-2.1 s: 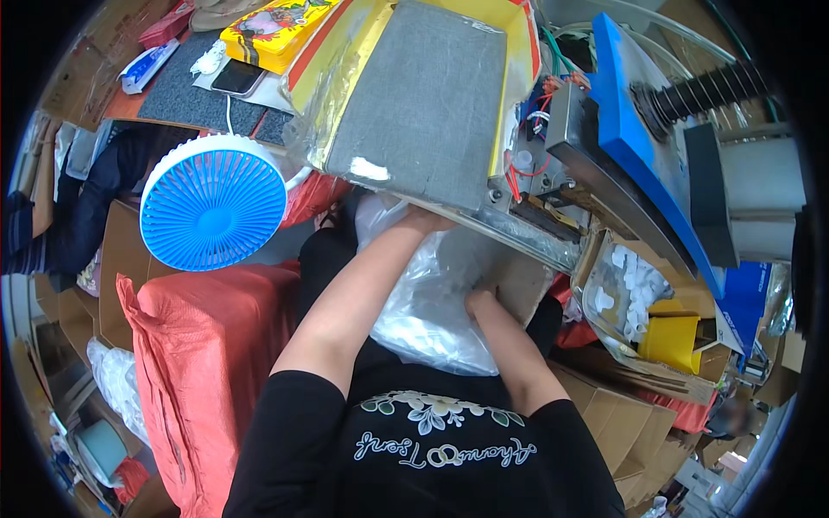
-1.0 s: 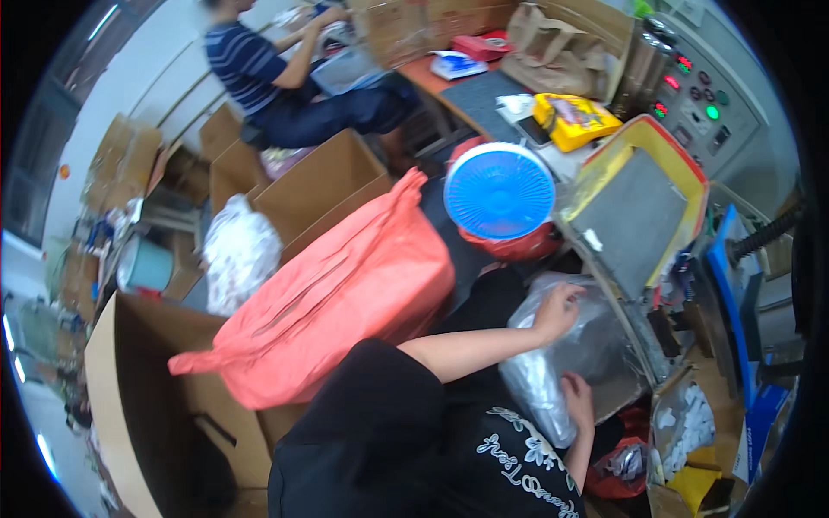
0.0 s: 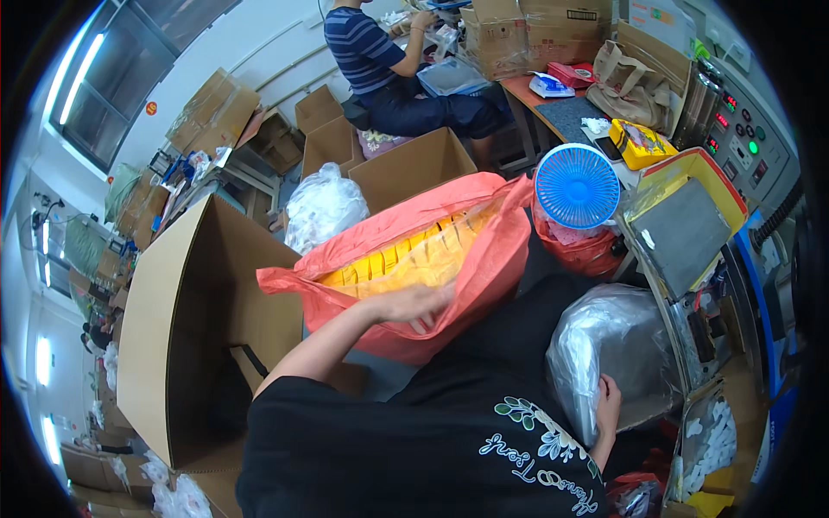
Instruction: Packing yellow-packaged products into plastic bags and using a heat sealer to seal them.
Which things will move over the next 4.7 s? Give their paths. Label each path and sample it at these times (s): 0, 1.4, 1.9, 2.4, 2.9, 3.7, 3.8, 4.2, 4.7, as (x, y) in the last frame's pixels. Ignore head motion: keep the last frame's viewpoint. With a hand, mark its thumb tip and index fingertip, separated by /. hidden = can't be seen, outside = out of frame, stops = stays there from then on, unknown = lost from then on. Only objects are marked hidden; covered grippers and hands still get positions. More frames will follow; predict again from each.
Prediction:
clear plastic bag: (611, 359) (611, 358) (611, 357) (612, 357) (614, 359) (615, 357) (616, 355) (621, 366) (648, 351)
large red woven sack: (414, 269) (419, 274) (436, 265) stops
stack of yellow printed pouches: hidden (390, 252) (413, 218) (382, 238) (376, 244) (393, 220) (392, 211) (476, 139) (598, 397)
left hand: (451, 288)/(438, 306) (406, 237)/(404, 230) (400, 200)/(399, 223) (407, 182)/(415, 206) (440, 181)/(444, 203) (409, 222)/(366, 181) (395, 215)/(351, 176) (441, 141)/(366, 90) (609, 364)/(596, 334)
right hand: (603, 381)/(602, 375) (598, 379)/(597, 373) (596, 379)/(595, 372) (596, 379)/(594, 373) (595, 381)/(594, 375) (595, 379)/(594, 373) (597, 378)/(595, 372) (610, 378)/(610, 371) (630, 404)/(616, 387)

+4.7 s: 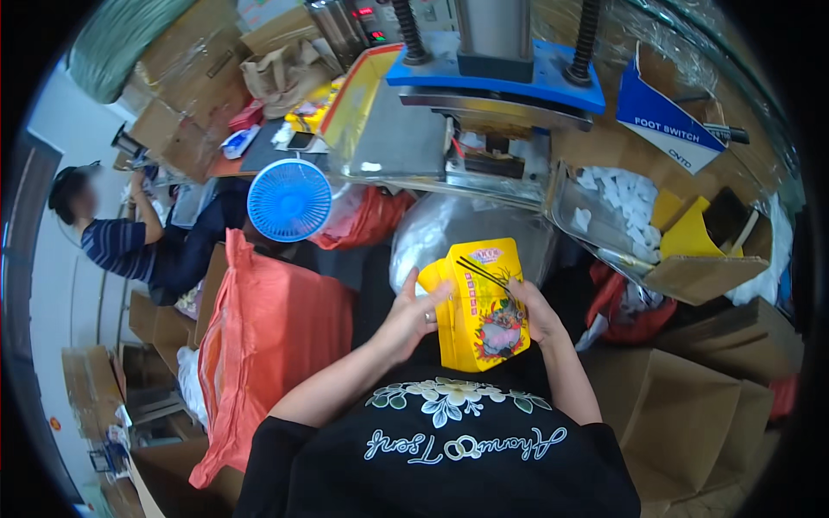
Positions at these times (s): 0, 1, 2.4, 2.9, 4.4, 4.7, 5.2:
stack of yellow printed pouches: (477, 304) (463, 313) (441, 317) (426, 308) (411, 319) (435, 312) (419, 309)
left hand: (441, 282)/(423, 268) (404, 292)/(427, 283) (380, 300)/(417, 289) (414, 271)/(429, 254) (395, 285)/(419, 284) (424, 290)/(450, 285) (427, 318)/(438, 291)
right hand: (507, 277)/(487, 279) (604, 307)/(580, 290) (476, 318)/(490, 286) (461, 295)/(462, 271) (638, 307)/(653, 299) (554, 323)/(562, 280) (425, 353)/(453, 239)

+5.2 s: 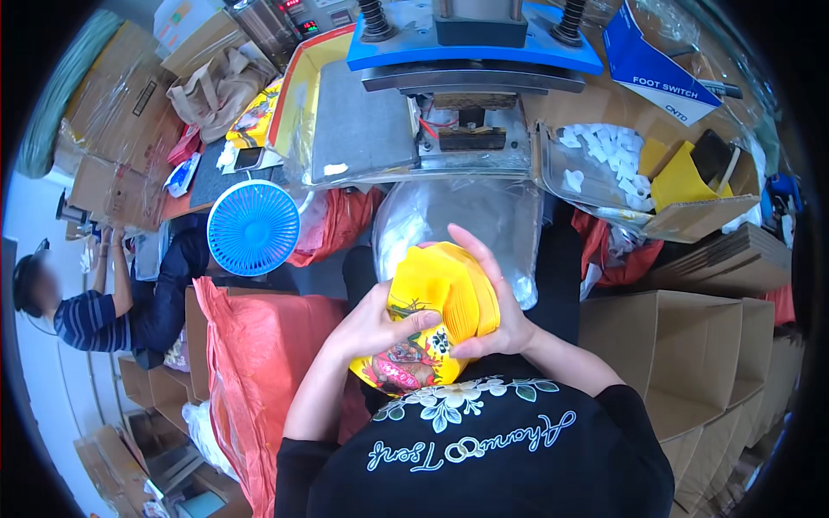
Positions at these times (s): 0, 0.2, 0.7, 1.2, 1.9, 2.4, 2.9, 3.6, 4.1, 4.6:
stack of yellow printed pouches: (427, 317) (442, 315) (446, 320) (434, 320) (478, 265) (459, 279) (466, 293) (413, 246) (363, 219) (267, 82)
left hand: (436, 323)/(437, 289) (431, 342)/(433, 291) (456, 357)/(442, 297) (416, 339)/(429, 289) (378, 299)/(427, 265) (407, 288)/(424, 264) (420, 313)/(422, 260) (400, 282)/(350, 248) (331, 260)/(299, 230) (265, 91)/(222, 78)
right hand: (452, 365)/(446, 233) (440, 342)/(451, 243) (444, 316)/(461, 262) (482, 318)/(449, 248) (528, 253)/(528, 237) (588, 285)/(529, 255) (572, 262)/(565, 255) (446, 274)/(449, 272) (722, 165)/(719, 152) (714, 162)/(715, 159)

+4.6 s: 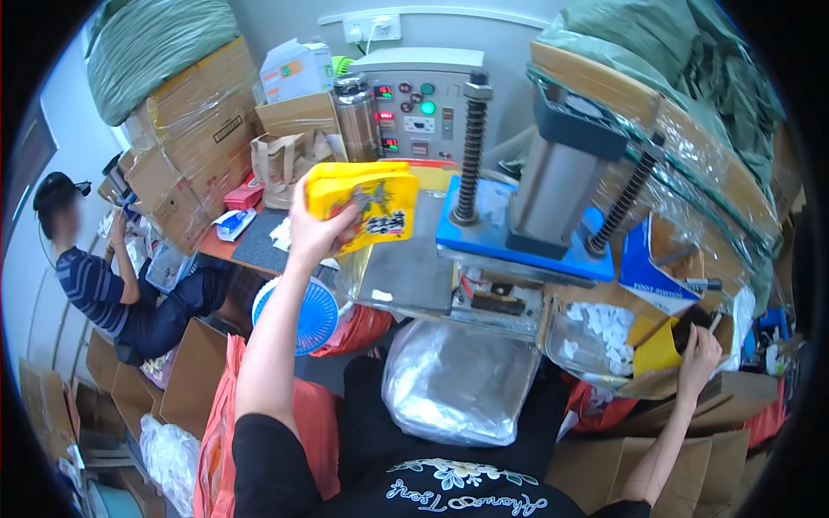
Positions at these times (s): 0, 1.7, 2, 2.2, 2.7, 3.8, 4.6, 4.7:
large red woven sack: (278, 427) (278, 427) (244, 476) (255, 480) (265, 450) stops
stack of yellow printed pouches: (363, 205) (411, 194) stops
stack of yellow printed pouches: hidden hidden (244, 470) (244, 470) (236, 436) (197, 451) (492, 435) (491, 434)
left hand: (355, 207)/(322, 173) (206, 436)/(213, 443) (312, 487)/(316, 472) (249, 449)/(246, 441) (238, 401)/(228, 404) (186, 437)/(144, 424) (451, 411)/(451, 401) (453, 406)/(460, 403)

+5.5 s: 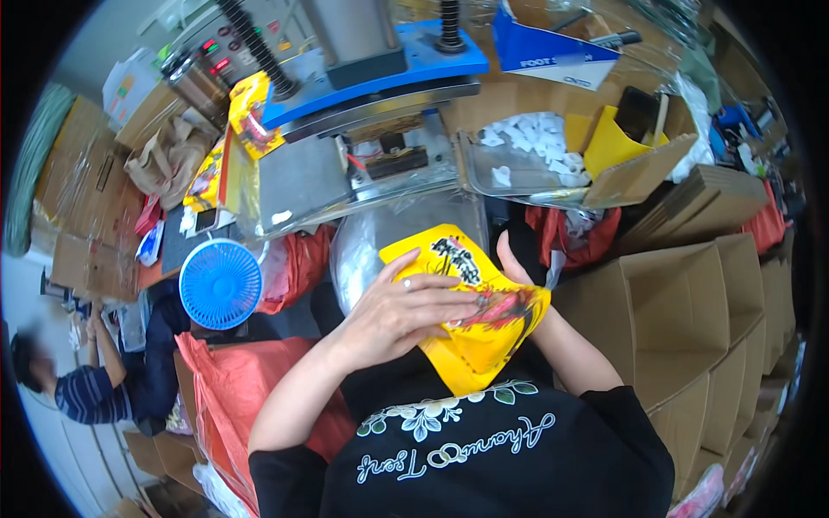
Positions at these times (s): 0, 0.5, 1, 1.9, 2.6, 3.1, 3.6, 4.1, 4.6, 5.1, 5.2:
stack of yellow printed pouches: (466, 304) (430, 294) (450, 323) (463, 322) (452, 305) (471, 242) (442, 287) (403, 285) (366, 249) (278, 254) (242, 236)
left hand: (435, 330)/(472, 309) (393, 279)/(402, 276) (409, 294)/(414, 277) (466, 353)/(455, 306) (460, 302)/(445, 262) (418, 295)/(446, 260) (391, 312)/(412, 271) (364, 331)/(363, 268) (374, 299)/(325, 274) (273, 305)/(241, 280) (253, 281)/(217, 266)
right hand: (495, 238)/(441, 258) (432, 295)/(437, 266) (477, 324)/(443, 225) (461, 326)/(471, 278) (478, 303)/(484, 275) (507, 258)/(524, 229) (469, 234)/(438, 237) (570, 244)/(578, 241) (394, 302)/(390, 295) (624, 121)/(622, 121) (650, 114)/(650, 112)

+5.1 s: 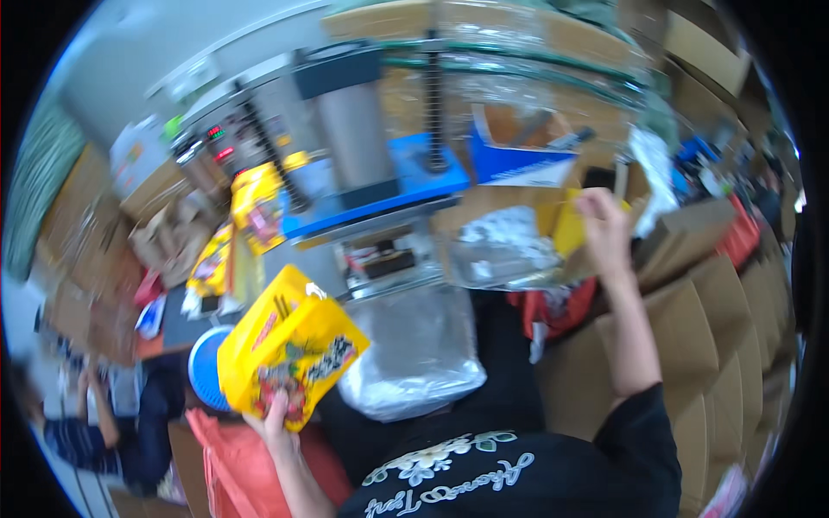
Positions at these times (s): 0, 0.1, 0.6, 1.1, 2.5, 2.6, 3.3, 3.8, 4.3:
stack of yellow printed pouches: (291, 350) (257, 332) (262, 228) (285, 236) (277, 235) stops
stack of yellow printed pouches: (211, 263) (211, 263) (211, 263) (211, 263) (211, 263) (225, 259) (202, 247) (165, 244) (419, 388)
left hand: (284, 392)/(251, 369) (265, 371)/(229, 354) (264, 244)/(243, 227) (291, 257)/(247, 254) (211, 245)/(198, 242) (228, 252)/(206, 249) (204, 255)/(200, 249) (152, 241)/(158, 236) (420, 384)/(430, 364)
right hand: (580, 205)/(579, 205) (605, 188)/(605, 187) (604, 195)/(607, 196) (607, 188)/(606, 186) (319, 342)/(296, 301) (321, 342)/(298, 302) (323, 338)/(300, 300) (322, 346)/(300, 306) (449, 405)/(414, 316)

